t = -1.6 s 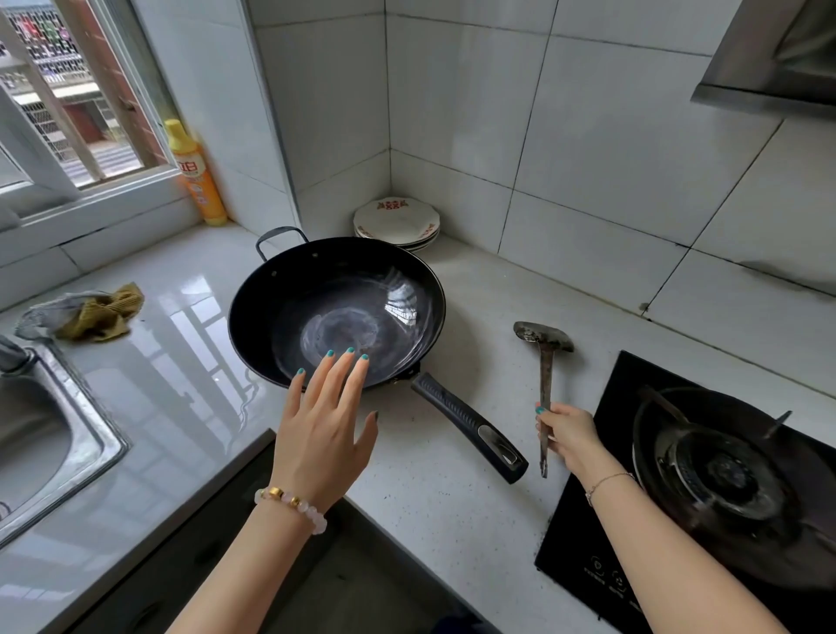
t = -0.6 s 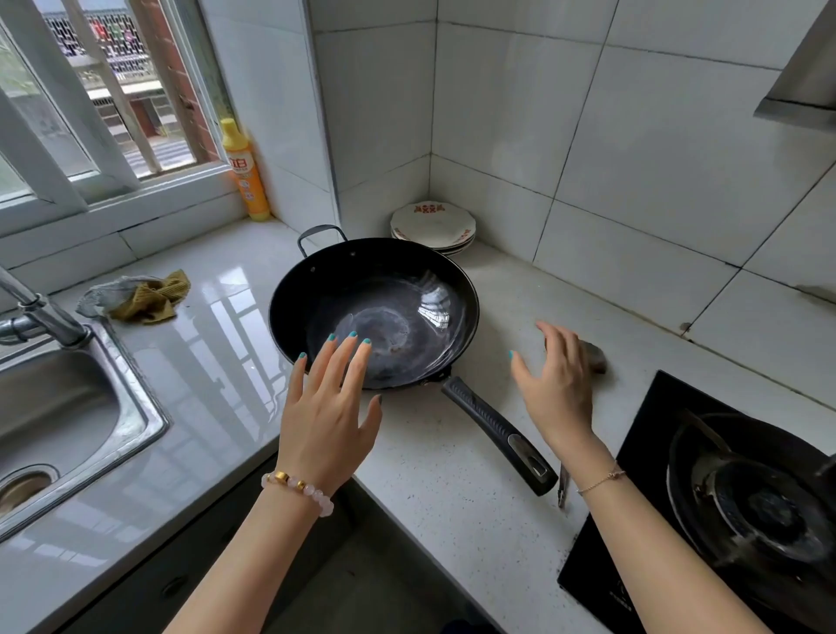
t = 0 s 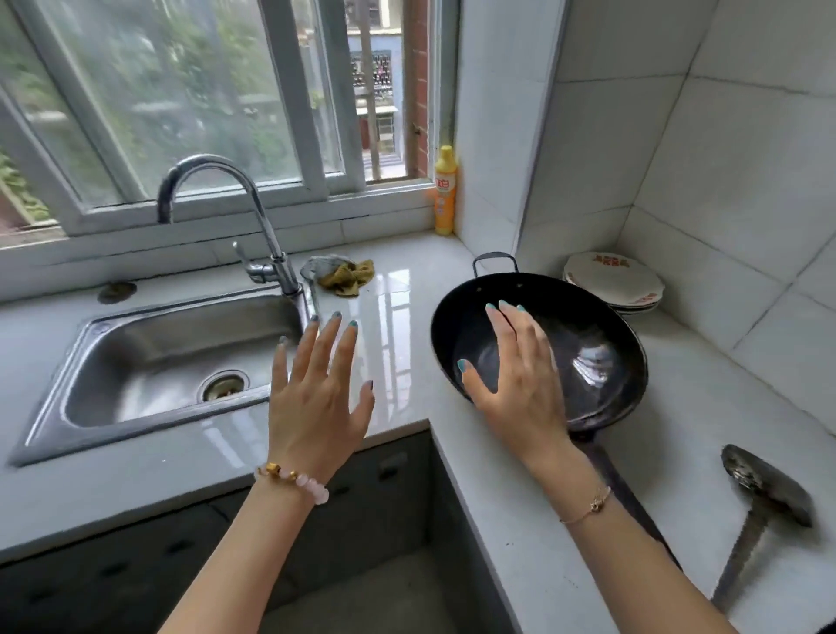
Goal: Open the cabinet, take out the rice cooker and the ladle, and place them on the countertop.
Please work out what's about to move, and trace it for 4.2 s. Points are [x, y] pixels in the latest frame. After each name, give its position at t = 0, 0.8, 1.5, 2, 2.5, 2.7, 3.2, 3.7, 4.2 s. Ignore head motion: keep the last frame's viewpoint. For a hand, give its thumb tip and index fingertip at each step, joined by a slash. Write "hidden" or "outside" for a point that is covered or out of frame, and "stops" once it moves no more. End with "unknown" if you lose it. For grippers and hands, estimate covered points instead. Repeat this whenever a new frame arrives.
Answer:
left hand: [363, 389]/[346, 334] outside outside outside outside outside outside outside outside
right hand: [465, 359]/[492, 309] [5, 591]/[3, 512] outside outside outside outside outside outside outside

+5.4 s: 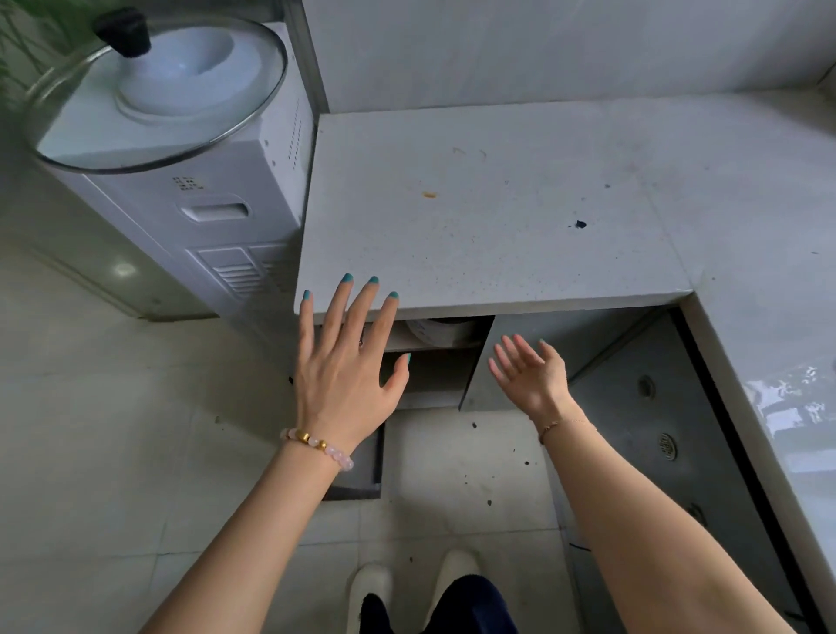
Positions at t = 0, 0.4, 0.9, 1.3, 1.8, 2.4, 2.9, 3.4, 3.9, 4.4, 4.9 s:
gray cabinet door with black frame: [555, 342] [562, 346] [560, 374] [580, 406] [609, 416] [623, 409] [630, 410] stops
white and purple rice cooker: [441, 332] [441, 332] [441, 332] [441, 332] [441, 332] [441, 332] [441, 332] [441, 332] [441, 332] [441, 332] [452, 319]
steel lid with purple knob: hidden hidden hidden hidden hidden hidden hidden [459, 316] [459, 316] [459, 316] [455, 298]
left hand: [395, 347]/[382, 296] [417, 355]/[403, 306] [439, 393]/[425, 340] [452, 410]/[439, 355] [452, 422]/[436, 363] [449, 435]/[437, 375] [429, 437]/[421, 383] [461, 438]/[454, 390] [459, 416]/[451, 382] [455, 380]/[443, 356] [410, 330]/[408, 318]
right hand: [536, 344]/[508, 337] [541, 319]/[506, 314] [575, 383]/[539, 373] [639, 437]/[612, 432] [700, 471]/[690, 470] [711, 487]/[746, 467] [557, 418]/[605, 368] [512, 419]/[543, 376] [483, 392]/[509, 360] [487, 366]/[503, 339] [505, 308]/[493, 298]

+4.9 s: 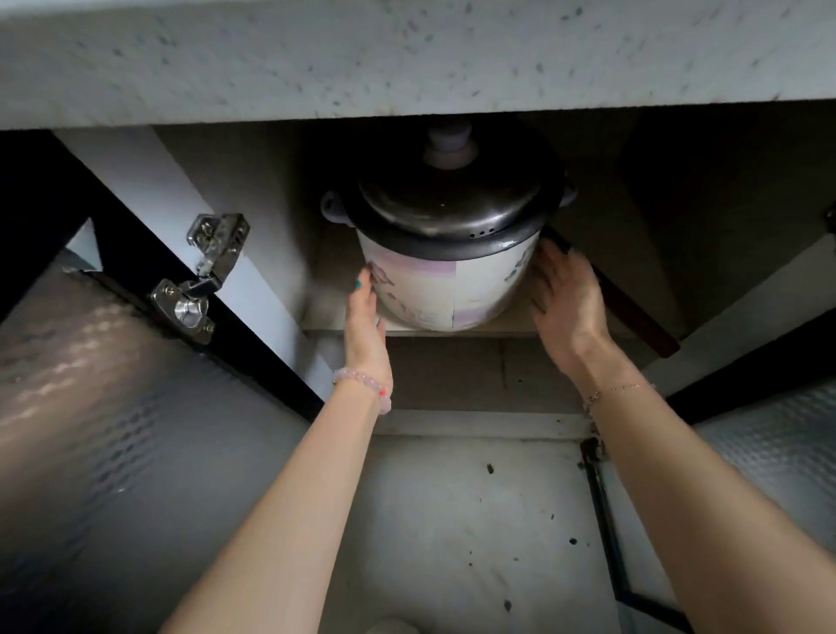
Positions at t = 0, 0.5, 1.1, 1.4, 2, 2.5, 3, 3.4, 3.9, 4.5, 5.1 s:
white and purple rice cooker: [448, 259] [447, 255] [459, 284] [465, 302] [493, 432] hidden hidden hidden hidden hidden outside
steel lid with purple knob: [449, 183] [449, 185] [460, 224] [466, 237] [520, 372] hidden hidden hidden hidden hidden hidden
left hand: [363, 286]/[367, 266] [345, 250]/[362, 223] [318, 257]/[352, 248] [313, 261]/[349, 247] [301, 408]/[312, 405] [2, 409]/[102, 374] unknown
right hand: [565, 249]/[537, 235] [560, 226]/[531, 206] [639, 238]/[585, 225] [612, 250]/[589, 234] [678, 402]/[659, 369] unknown

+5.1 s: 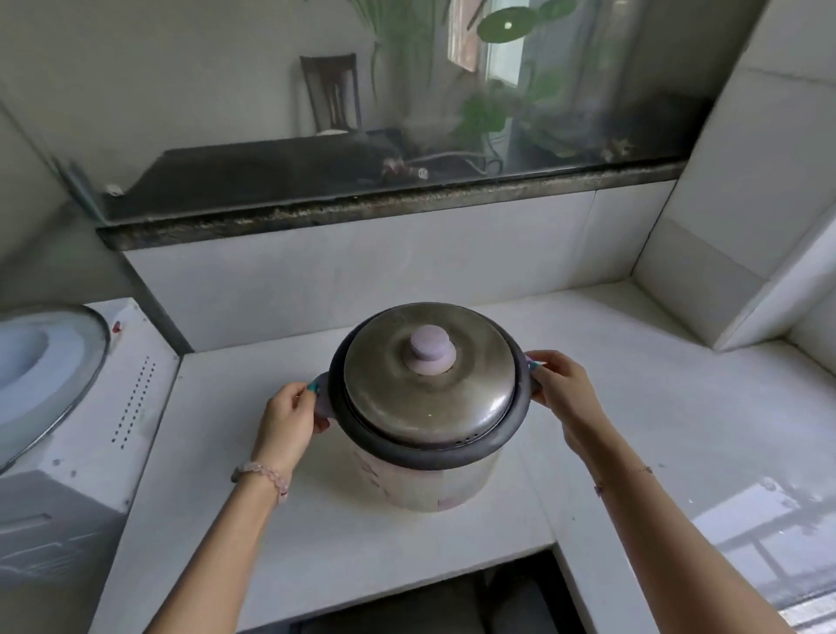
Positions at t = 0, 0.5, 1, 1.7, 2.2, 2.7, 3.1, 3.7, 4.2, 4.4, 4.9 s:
white and purple rice cooker: [427, 438] [392, 430] [395, 425] [392, 396] stops
steel lid with purple knob: [430, 370] [380, 359] stops
wooden-handled spatula (ladle): [441, 560] [441, 560] [441, 560] [441, 560] [441, 560] [441, 560] [441, 560] [407, 550] outside outside outside
left hand: [308, 392]/[318, 408] [274, 382]/[286, 393] [272, 381]/[286, 395] [246, 481]/[250, 460] outside outside outside outside outside outside outside
right hand: [523, 362]/[516, 361] [468, 345]/[462, 345] [480, 351]/[466, 346] [507, 439]/[494, 414] outside outside [473, 585]/[471, 575] [435, 586]/[435, 583] outside outside outside

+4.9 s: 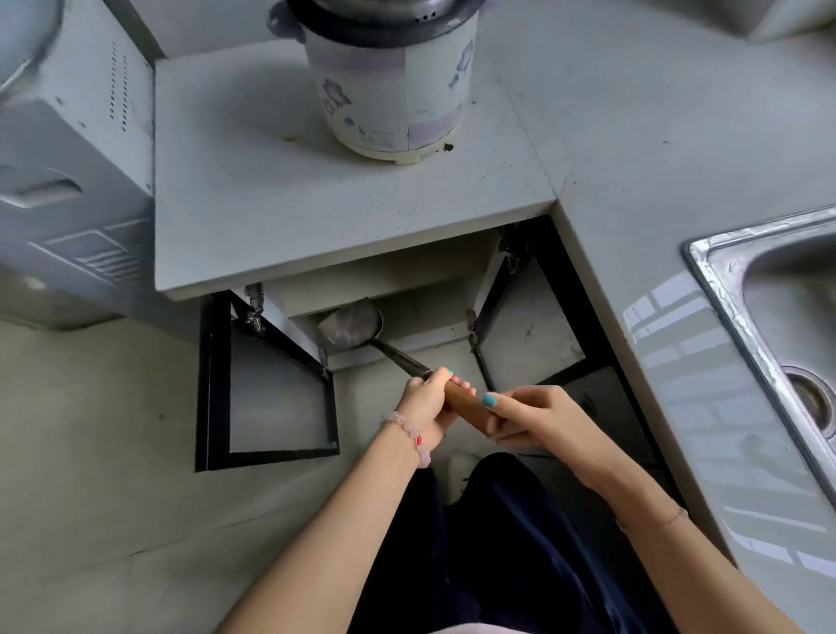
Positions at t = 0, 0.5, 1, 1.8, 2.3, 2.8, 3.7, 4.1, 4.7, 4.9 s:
gray cabinet door with black frame: [268, 392] [268, 392] [268, 392] [268, 392] [268, 392] [268, 392] [263, 385] [268, 393] [297, 321] [312, 334]
wooden-handled spatula (ladle): [411, 366] [391, 457] [384, 426] [357, 336] [215, 234] [214, 145] [247, 152] stops
left hand: [451, 376]/[451, 380] [422, 468]/[407, 473] [417, 410]/[405, 423] [345, 360]/[342, 374] [269, 282]/[267, 290] [249, 210]/[249, 217] [215, 363]/[191, 353] [247, 428]/[223, 428] [356, 298]/[338, 264] [368, 255]/[350, 188]
right hand: [483, 393]/[480, 418] [498, 310]/[477, 320] [469, 276]/[448, 286] [456, 182]/[434, 196] [424, 175]/[405, 191] [380, 132]/[365, 142] [403, 197]/[407, 137] [467, 258]/[471, 202] [498, 279]/[512, 230] [515, 318]/[529, 281]

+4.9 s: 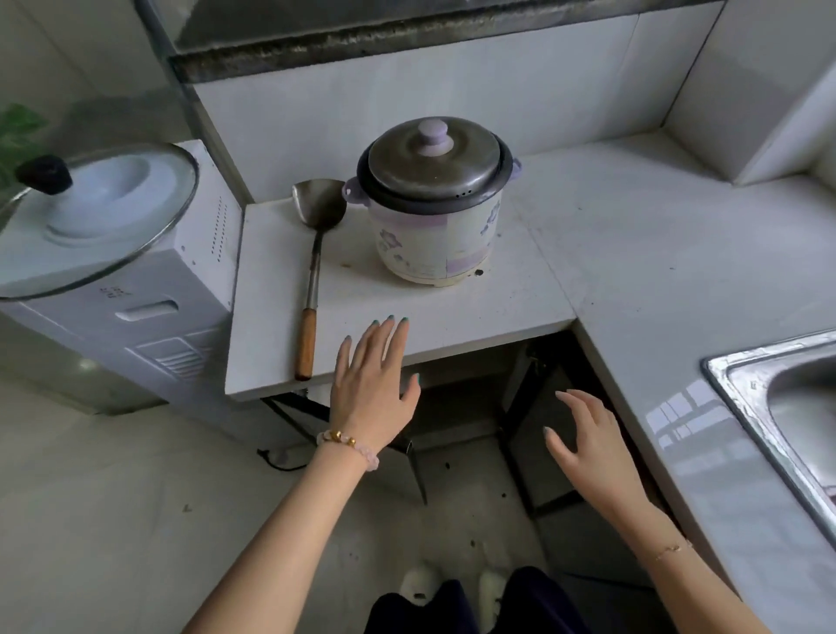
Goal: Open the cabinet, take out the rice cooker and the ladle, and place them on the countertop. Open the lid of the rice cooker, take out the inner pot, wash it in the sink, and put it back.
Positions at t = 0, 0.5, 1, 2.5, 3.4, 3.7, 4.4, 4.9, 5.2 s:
gray cabinet door with black frame: [546, 438] [564, 439] [553, 435] [493, 389] stops
steel lid with purple knob: [434, 154] [434, 154] [434, 154] [434, 154] [434, 154] [434, 154] [423, 148] [540, 81] [604, 169]
left hand: [413, 372]/[400, 317] [415, 381]/[409, 333] [378, 377]/[369, 331] [374, 325]/[348, 262] [377, 286]/[348, 243] [341, 223]/[325, 198] [336, 194]/[330, 171] [366, 164]/[355, 136] [399, 179]/[385, 151]
right hand: [545, 430]/[556, 394] [605, 492]/[617, 498] [573, 523]/[576, 499] [473, 296]/[494, 228] [483, 224]/[496, 168] [445, 151]/[449, 116] [420, 128]/[425, 101] [541, 57]/[558, 27] [594, 155]/[609, 136]

